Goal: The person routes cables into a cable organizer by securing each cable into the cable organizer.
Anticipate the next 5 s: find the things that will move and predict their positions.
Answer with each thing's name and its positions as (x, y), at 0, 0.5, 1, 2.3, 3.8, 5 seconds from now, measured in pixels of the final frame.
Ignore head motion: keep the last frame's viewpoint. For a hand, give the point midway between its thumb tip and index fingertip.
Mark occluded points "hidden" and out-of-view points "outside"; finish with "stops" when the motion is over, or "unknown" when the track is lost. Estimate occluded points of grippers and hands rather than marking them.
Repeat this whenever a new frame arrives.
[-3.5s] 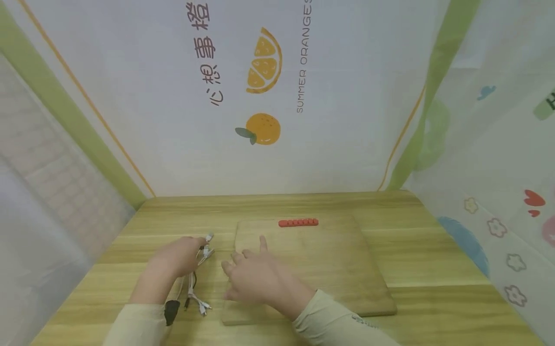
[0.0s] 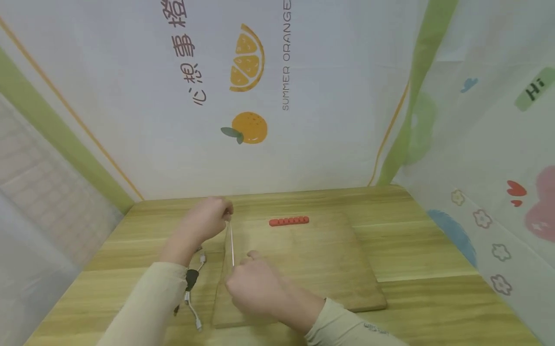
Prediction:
short white USB cable: (232, 246) (262, 230) (275, 230) (280, 232) (280, 237) (281, 242)
left hand: (225, 217) (256, 204) (270, 207) (273, 212) (271, 209) (205, 235)
right hand: (234, 294) (260, 275) (272, 271) (279, 269) (276, 282) (226, 298)

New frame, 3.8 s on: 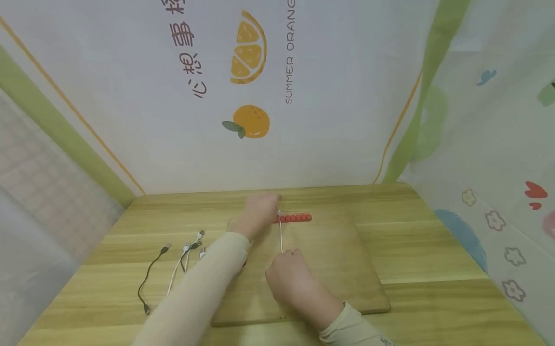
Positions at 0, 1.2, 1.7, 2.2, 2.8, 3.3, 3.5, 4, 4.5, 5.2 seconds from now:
short white USB cable: (203, 255) (203, 255) (186, 283) (181, 285) (194, 278) (199, 272) (199, 267) (218, 250) (226, 232) (258, 225)
left hand: (273, 207) (205, 232) (200, 252) (198, 258) (199, 255) (205, 241) (212, 237) (225, 228) (226, 205) (267, 194)
right hand: (276, 282) (224, 297) (194, 333) outside outside outside (199, 331) (217, 288) (228, 278) (254, 268)

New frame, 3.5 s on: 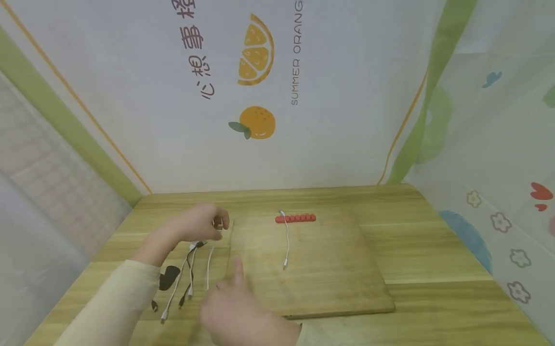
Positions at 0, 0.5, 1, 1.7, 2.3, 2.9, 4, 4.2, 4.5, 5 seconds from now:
short white USB cable: (208, 264) (227, 248) (235, 230) (266, 224) (279, 232) (279, 234) (293, 234) stops
left hand: (220, 236) (233, 227) (233, 204) (273, 193) (280, 209) (280, 211) (289, 213) stops
right hand: (207, 326) (224, 285) (235, 276) (261, 266) (280, 268) (285, 265) (301, 265) stops

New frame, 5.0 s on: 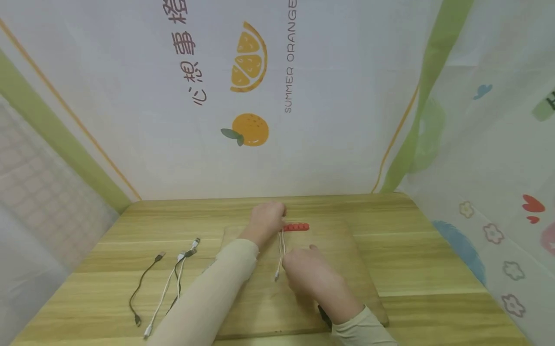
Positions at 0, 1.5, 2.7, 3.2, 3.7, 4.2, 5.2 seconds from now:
short white USB cable: (284, 244) (283, 245) (285, 247) (284, 246) (284, 249) (271, 253) (271, 253)
short white USB cable: (179, 272) (179, 272) (179, 272) (179, 272) (179, 272) (179, 272) (169, 282)
left hand: (280, 220) (279, 224) (277, 224) (278, 224) (258, 226) (217, 228) (191, 250)
right hand: (291, 277) (291, 279) (286, 281) (286, 284) (276, 282) (255, 289) (165, 324)

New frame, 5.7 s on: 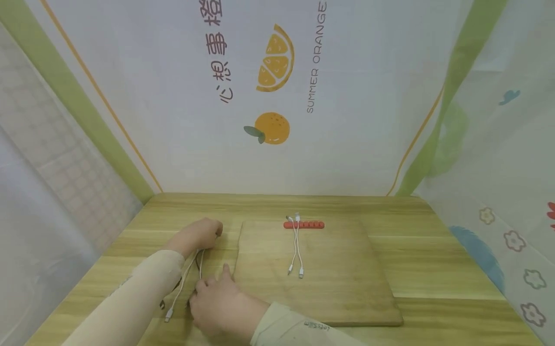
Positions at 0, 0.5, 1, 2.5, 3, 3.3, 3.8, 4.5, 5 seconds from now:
short white USB cable: (201, 265) (204, 264) (211, 260) (251, 234) (275, 226) (292, 226) (309, 227) (308, 232) (308, 235)
left hand: (212, 239) (213, 240) (215, 237) (237, 208) (263, 202) (277, 199) (297, 200) (299, 209) (300, 215)
right hand: (188, 314) (192, 317) (196, 310) (250, 277) (271, 272) (288, 266) (303, 266) (303, 269) (303, 272)

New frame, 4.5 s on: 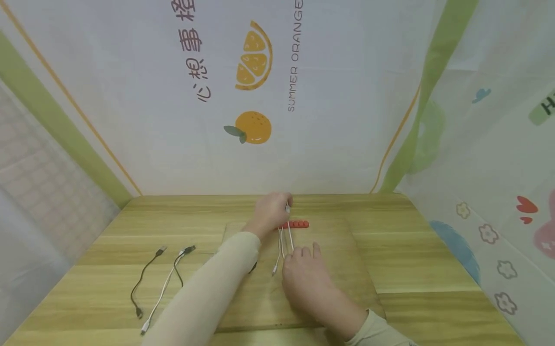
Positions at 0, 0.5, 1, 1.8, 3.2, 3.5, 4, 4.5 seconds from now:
short white USB cable: (290, 234) (290, 237) (289, 239) (290, 241) (290, 240) (289, 241) (290, 246) (290, 246)
left hand: (283, 209) (284, 215) (283, 216) (283, 214) (281, 218) (283, 218) (266, 216) (216, 227)
right hand: (287, 270) (287, 273) (282, 279) (287, 286) (282, 281) (281, 281) (285, 281) (272, 285)

